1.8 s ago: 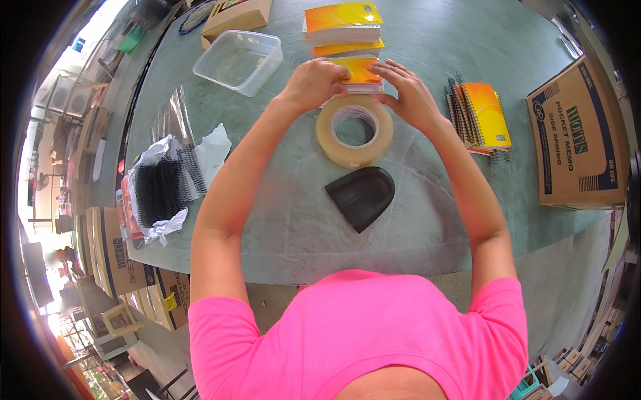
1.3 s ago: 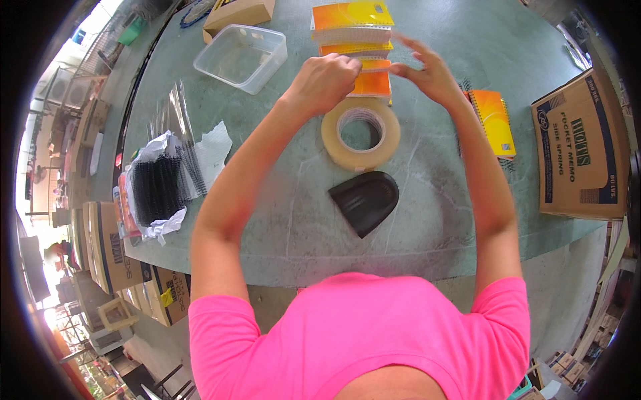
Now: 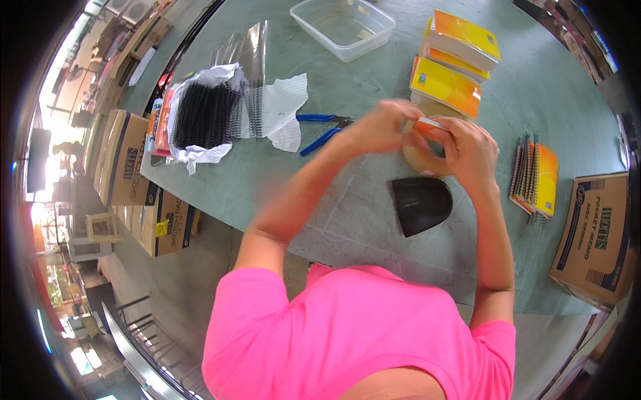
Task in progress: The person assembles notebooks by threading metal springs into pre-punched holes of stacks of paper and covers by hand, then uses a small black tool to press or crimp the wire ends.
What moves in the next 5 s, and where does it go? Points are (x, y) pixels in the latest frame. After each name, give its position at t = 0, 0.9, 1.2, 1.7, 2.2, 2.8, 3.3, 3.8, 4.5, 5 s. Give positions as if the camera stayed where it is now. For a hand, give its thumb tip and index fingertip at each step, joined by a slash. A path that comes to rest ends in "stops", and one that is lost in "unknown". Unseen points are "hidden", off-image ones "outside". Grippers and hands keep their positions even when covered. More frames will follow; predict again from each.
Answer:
black rounded hand tool: (421, 205) (421, 205) (421, 205) (421, 205) (421, 205) (406, 140) (425, 167) (434, 168) (455, 151) (426, 209)
yellow-orange pocket notebook: (441, 132) (442, 125) (442, 128) (443, 130) (448, 131) (450, 131) (442, 136) (444, 135) (451, 145) (456, 138)
black wire spiral coil: hidden (264, 86) (385, 108) (376, 107) (385, 105) (387, 95) (405, 114) (418, 110) (430, 122) (438, 131)
left hand: (416, 128)/(417, 114) (283, 84)/(283, 77) (410, 119)/(401, 116) (402, 120)/(394, 107) (419, 172)/(425, 157) (396, 137)/(413, 116) (418, 131)/(439, 114) (428, 147)/(450, 132) (448, 149)/(471, 129) (447, 147)/(459, 135)
right hand: (435, 132)/(438, 119) (432, 117)/(433, 112) (433, 119)/(426, 107) (431, 126)/(423, 111) (424, 115)/(427, 106) (465, 131)/(462, 122) (462, 140)/(458, 131) (457, 150)/(457, 138) (459, 156)/(457, 137) (466, 155)/(464, 138)

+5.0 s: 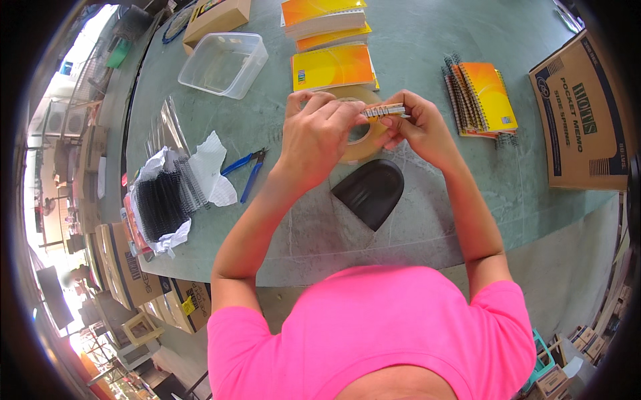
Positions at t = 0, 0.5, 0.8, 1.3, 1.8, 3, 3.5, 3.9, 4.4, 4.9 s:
black wire spiral coil: (339, 117) (325, 117) (323, 117) (325, 114) (319, 119) (332, 114) (339, 106) stops
left hand: (354, 128)/(358, 109) (358, 123)/(360, 101) (360, 119)/(357, 107) (369, 118)/(365, 104) (364, 122)/(361, 110) (358, 123)/(349, 102) (364, 108)/(357, 95) (380, 113)/(373, 98) (391, 115)/(386, 101) (393, 117)/(391, 106)
right hand: (383, 122)/(372, 107) (380, 119)/(368, 107) (380, 118)/(368, 106) (384, 113)/(373, 104) (382, 113)/(373, 105) (379, 113)/(371, 97) (392, 107)/(380, 100) (401, 106)/(389, 103) (399, 111)/(387, 108) (400, 112)/(387, 108)

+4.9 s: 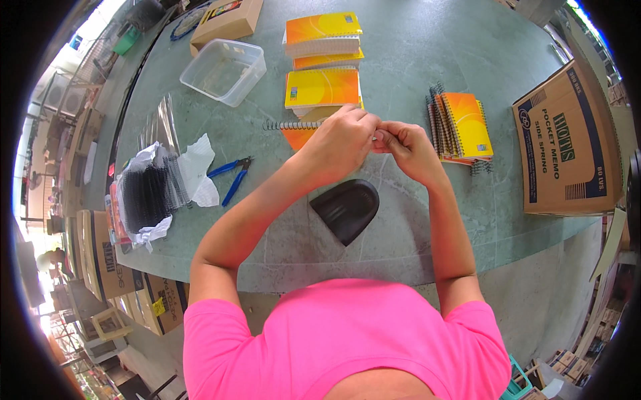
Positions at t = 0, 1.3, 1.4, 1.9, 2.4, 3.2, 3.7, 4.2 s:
yellow-orange pocket notebook: (334, 136) (467, 126) stops
yellow-orange pocket notebook: (322, 88) (322, 88) (322, 88) (322, 88) (325, 86) (336, 99) (332, 93) (304, 57)
black wire spiral coil: (324, 126) (451, 126) stops
left hand: (372, 138)/(372, 128) (429, 130)/(424, 114) (441, 105)/(422, 93) (444, 90)/(418, 77) (305, 108)/(313, 96) (312, 115)/(314, 104) (323, 109)/(328, 97) (283, 78)/(283, 68)
right hand: (380, 135)/(368, 130) (487, 119)/(487, 111) (486, 117)/(485, 109) (487, 118)/(492, 109) (392, 112)/(389, 87) (340, 95)/(338, 84) (357, 124)/(372, 86) (340, 107)/(358, 64)

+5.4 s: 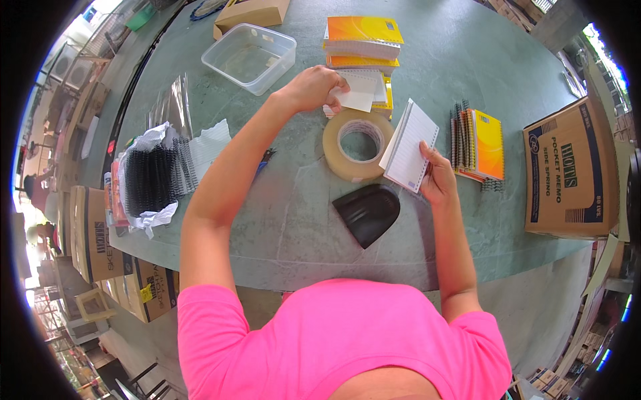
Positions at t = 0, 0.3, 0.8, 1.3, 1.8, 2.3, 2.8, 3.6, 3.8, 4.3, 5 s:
black rounded hand tool: (367, 213) (367, 213) (367, 213) (367, 213) (367, 213) (367, 213) (367, 213) (367, 213) (367, 213) (367, 213) (320, 154)
yellow-orange pocket notebook: (410, 146) (406, 153) (407, 154) (367, 142) (362, 143) (357, 150) (358, 130) (360, 129) (360, 131) (365, 130) (361, 125)
black wire spiral coil: hidden hidden hidden hidden hidden (184, 165) (191, 153) (296, 126) (292, 127) (296, 127) (292, 113)
left hand: (336, 107)/(344, 88) (335, 97)/(341, 86) (380, 136)/(367, 126) (355, 153)/(350, 134) (362, 154)/(359, 141) (204, 137)/(196, 138) (210, 136)/(205, 140) (319, 124)/(312, 116) (319, 131)/(313, 118) (312, 132)/(305, 124) (316, 150)/(321, 126)
right hand: (425, 144)/(412, 138) (421, 151)/(408, 144) (423, 146)/(412, 136) (393, 149)/(397, 139) (379, 138)/(388, 121) (361, 147)/(360, 139) (360, 123)/(359, 116) (353, 127)/(340, 117) (346, 129)/(341, 118) (331, 125)/(332, 112) (388, 119)/(382, 114)

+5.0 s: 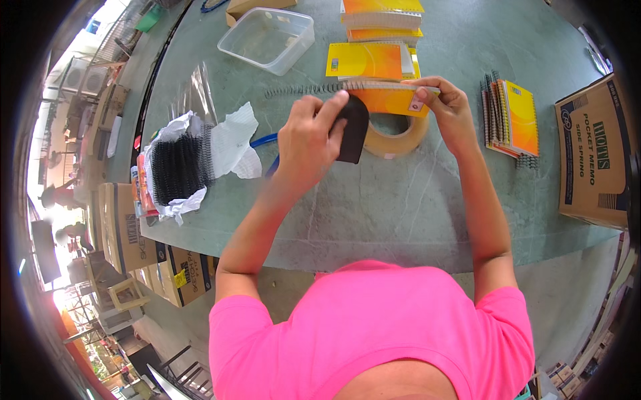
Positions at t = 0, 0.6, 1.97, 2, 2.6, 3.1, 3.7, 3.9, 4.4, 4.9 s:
black rounded hand tool: (348, 128) (366, 112) (400, 192) stops
yellow-orange pocket notebook: (389, 98) (391, 108) (397, 101) (397, 101) (387, 109) (403, 104) (519, 119) (517, 116) (520, 116) (523, 117)
yellow-orange pocket notebook: (367, 60) (367, 60) (367, 60) (367, 60) (367, 60) (367, 60) (367, 60) (367, 60) (368, 62) (400, 73)
black wire spiral coil: (316, 89) hidden (384, 97) (384, 98) (379, 97) (392, 97) (503, 112) (501, 111) (503, 112) (508, 113)
left hand: (343, 125)/(346, 100) (354, 110)/(359, 88) (405, 105)/(402, 87) (408, 104)/(402, 87) (435, 113)/(438, 104) (404, 112)/(409, 97) (413, 105)/(415, 83) (387, 89)/(391, 71) (354, 76)/(355, 65) (379, 98)/(370, 75)
right hand: (415, 91)/(409, 86) (413, 105)/(407, 100) (419, 109)/(414, 99) (419, 110)/(416, 101) (425, 116)/(423, 107) (425, 116)/(420, 100) (500, 143)/(509, 121) (498, 141)/(509, 120) (510, 134)/(519, 117) (421, 98)/(421, 80)

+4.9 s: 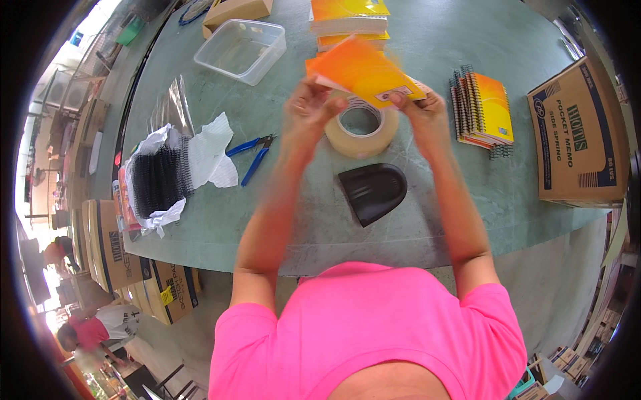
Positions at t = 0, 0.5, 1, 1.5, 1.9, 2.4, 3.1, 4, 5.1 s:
black rounded hand tool: (373, 192) (373, 192) (373, 192) (373, 192) (373, 192) (373, 192) (373, 192) (373, 200) (341, 137)
yellow-orange pocket notebook: (365, 74) (363, 116) (346, 123) (351, 103) (354, 104) (353, 104) (348, 107) (360, 103) (362, 108)
black wire spiral coil: hidden hidden hidden (188, 152) (298, 111) (288, 109) (271, 111) (286, 112) (314, 98)
left hand: (345, 100)/(335, 78) (356, 130)/(350, 109) (274, 118)/(271, 108) (194, 147)/(188, 148) (309, 112)/(306, 109) (315, 101)/(306, 95) (317, 108)/(307, 94) (365, 195)/(371, 163) (327, 115)/(331, 92)
right hand: (386, 96)/(386, 79) (374, 124)/(375, 111) (354, 120)/(352, 112) (361, 96)/(360, 89) (349, 100)/(344, 89) (346, 101)/(341, 94) (341, 103)/(336, 98) (373, 105)/(370, 94) (372, 110)/(364, 103)

